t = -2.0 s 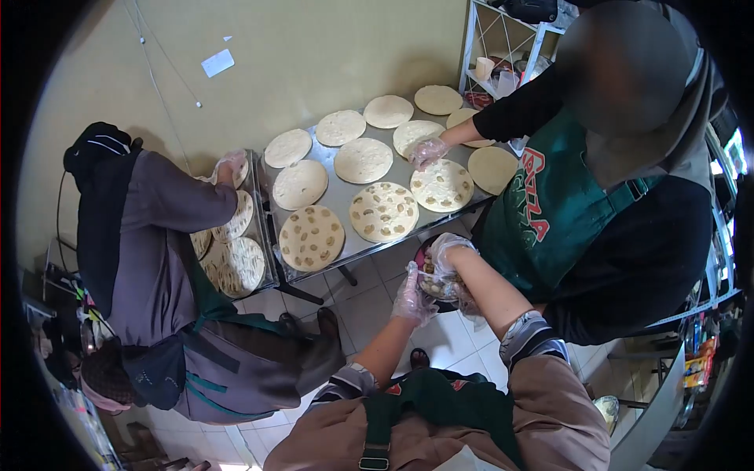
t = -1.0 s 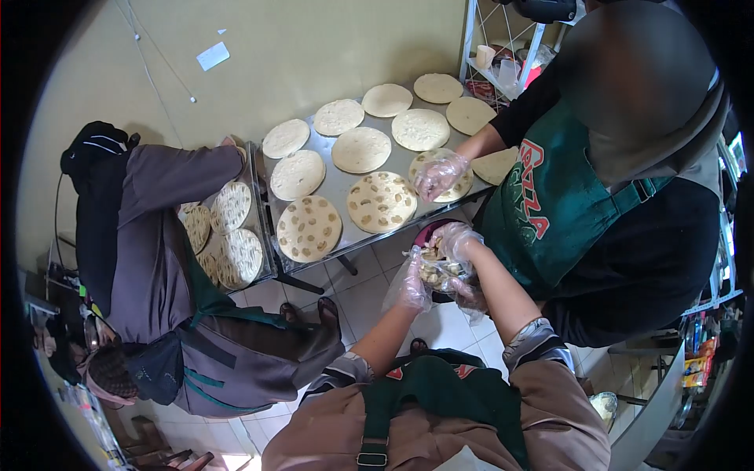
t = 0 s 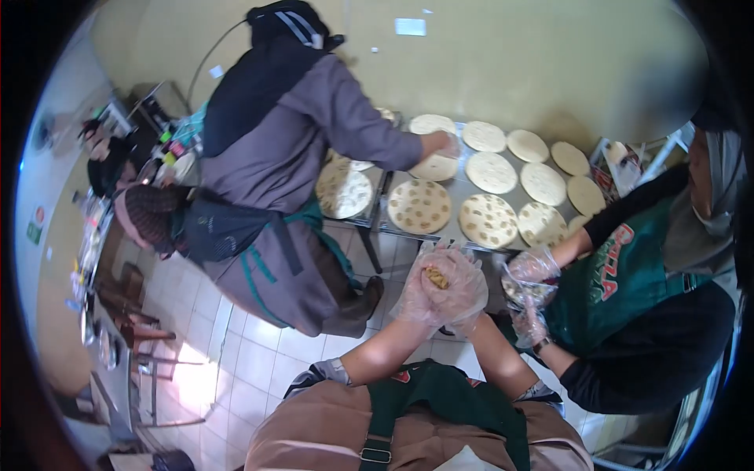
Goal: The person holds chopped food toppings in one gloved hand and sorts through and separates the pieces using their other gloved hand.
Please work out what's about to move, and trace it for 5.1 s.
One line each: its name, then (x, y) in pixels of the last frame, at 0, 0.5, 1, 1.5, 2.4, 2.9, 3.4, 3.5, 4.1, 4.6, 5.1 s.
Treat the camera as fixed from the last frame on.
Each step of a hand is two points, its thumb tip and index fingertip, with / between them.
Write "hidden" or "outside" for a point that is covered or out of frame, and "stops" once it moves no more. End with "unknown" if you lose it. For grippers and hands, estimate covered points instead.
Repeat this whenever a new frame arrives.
handful of sliced mushrooms: (437, 278) (249, 321) (174, 329) (181, 298) (141, 259) (157, 206) (185, 176) (195, 173) (208, 167) stops
left hand: (429, 251)/(451, 245) (239, 305)/(243, 292) (176, 321)/(175, 313) (190, 292)/(192, 283) (136, 255)/(136, 248) (157, 199)/(158, 193) (186, 170)/(191, 165) (197, 167)/(201, 165) (209, 161)/(213, 158) stops
right hand: (428, 277)/(431, 265) (242, 331)/(239, 312) (169, 345)/(164, 327) (155, 305)/(153, 298) (133, 243)/(131, 235) (154, 208)/(154, 200) (181, 170)/(180, 168) (182, 160)/(181, 158) (214, 146)/(219, 145) (255, 164)/(260, 163) (266, 179)/(270, 177)

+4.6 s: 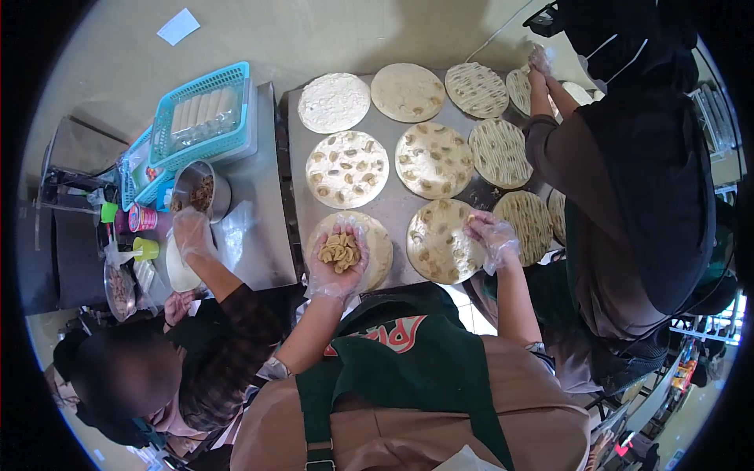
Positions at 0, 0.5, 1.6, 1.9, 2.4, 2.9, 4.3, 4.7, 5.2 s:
handful of sliced mushrooms: (341, 251) (344, 258) (355, 262) (352, 265) (343, 278) (331, 285) (319, 287) (319, 292) (305, 310)
left hand: (322, 235)/(334, 226) (326, 241)/(341, 230) (339, 241)/(364, 226) (341, 244)/(364, 229) (328, 259)/(347, 248) (315, 267)/(331, 252) (305, 269)/(317, 258) (308, 275)/(317, 267) (291, 294)/(300, 288)
right hand: (473, 223)/(471, 215) (473, 232)/(475, 225) (378, 262)/(372, 245) (381, 267)/(380, 255) (455, 247)/(456, 243) (443, 249)/(448, 246) (323, 285)/(321, 275) (346, 265)/(336, 258) (356, 224)/(363, 227)

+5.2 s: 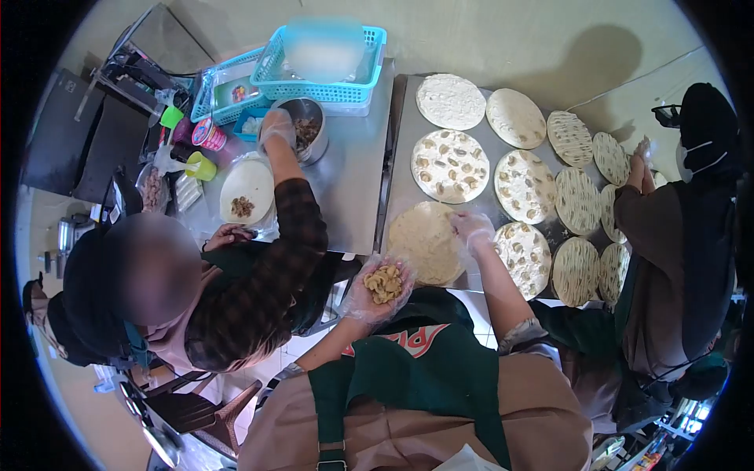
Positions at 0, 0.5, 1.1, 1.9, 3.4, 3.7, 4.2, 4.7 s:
handful of sliced mushrooms: (384, 283) (375, 285) (387, 283) (387, 277) (381, 283) (390, 277) (398, 277) (403, 274)
left hand: (375, 261)/(387, 259) (368, 265)/(378, 261) (383, 255)/(394, 249) (378, 255)/(391, 247) (366, 264)/(382, 257) (378, 256)/(393, 250) (394, 250)/(412, 243) (391, 251)/(408, 244)
right hand: (450, 218)/(453, 223) (445, 201)/(451, 201) (380, 285)/(373, 274) (397, 271)/(387, 263) (475, 222)/(472, 216) (467, 243)/(466, 229) (407, 271)/(401, 262) (445, 248)/(439, 243)

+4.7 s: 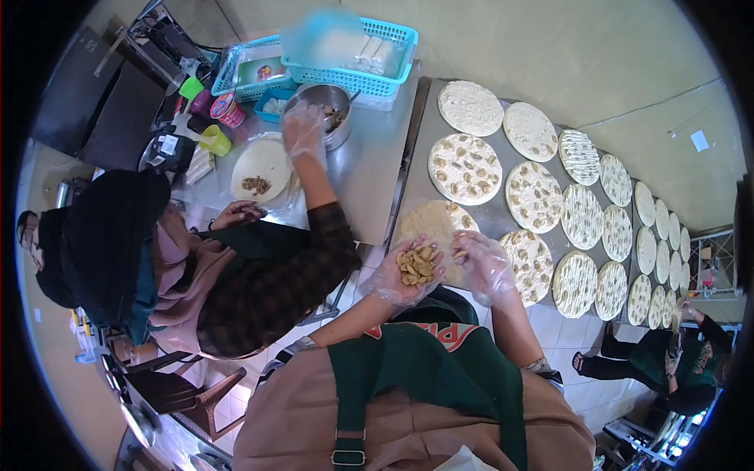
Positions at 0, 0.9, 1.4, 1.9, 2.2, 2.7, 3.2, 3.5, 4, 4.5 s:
handful of sliced mushrooms: (416, 265) (394, 270) (397, 271) (404, 270) (400, 266) (402, 258) (406, 261) (389, 269) (383, 272) (384, 273)
left hand: (407, 242)/(424, 237) (382, 249)/(398, 243) (385, 249)/(401, 245) (397, 245)/(414, 238) (393, 243)/(411, 234) (397, 232)/(415, 225) (395, 242)/(410, 235) (378, 251)/(392, 244) (370, 254)/(383, 246) (372, 255)/(384, 246)
right hand: (462, 241)/(456, 237) (486, 244)/(485, 239) (467, 264)/(472, 259) (423, 263)/(420, 252) (409, 273)/(402, 250) (410, 258)/(401, 246) (473, 219)/(471, 210) (442, 200)/(442, 192) (435, 205)/(433, 198) (435, 209)/(431, 202)

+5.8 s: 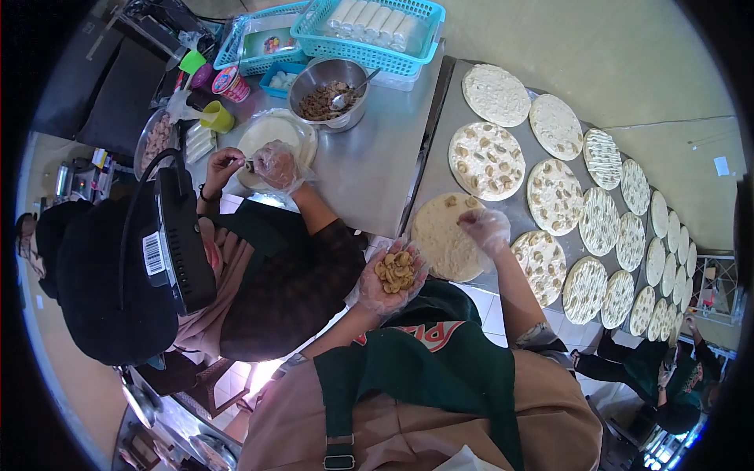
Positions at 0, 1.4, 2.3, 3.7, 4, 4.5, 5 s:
handful of sliced mushrooms: (395, 272) (427, 269) (392, 283) (404, 272) (399, 276) (428, 279) (429, 272)
left hand: (383, 251)/(399, 243) (419, 246)/(440, 240) (382, 260)/(401, 252) (396, 248)/(418, 241) (396, 255)/(418, 246) (425, 256)/(441, 255) (422, 254)/(431, 253)
right hand: (462, 224)/(462, 219) (453, 265)/(453, 253) (439, 206)/(440, 202) (424, 279)/(426, 264) (414, 283)/(417, 263) (447, 274)/(448, 265) (486, 240)/(476, 235)

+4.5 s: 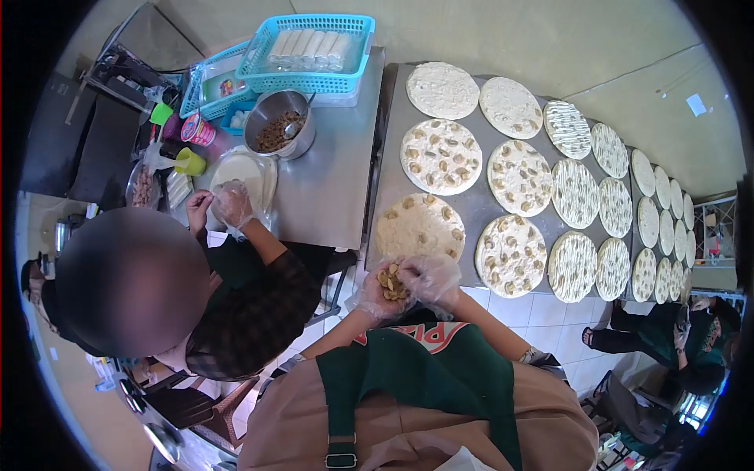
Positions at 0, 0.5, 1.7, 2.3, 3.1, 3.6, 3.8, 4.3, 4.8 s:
handful of sliced mushrooms: (392, 283) (392, 276) (332, 302) (329, 302) (332, 303) (335, 300) (338, 297) (345, 291) (351, 286)
left hand: (386, 261)/(402, 257) (384, 259)/(391, 256) (326, 283)/(336, 280) (323, 285)/(332, 280) (325, 284)/(333, 281) (329, 280)/(336, 278) (332, 279)/(339, 276) (338, 272)/(345, 268) (343, 266)/(350, 262)
right hand: (403, 274)/(407, 266) (439, 235)/(430, 231) (390, 236)/(394, 232) (398, 250)/(398, 237) (403, 223)/(399, 208) (396, 232)/(394, 222) (402, 224)/(398, 210) (408, 228)/(406, 214) (410, 224)/(406, 205)

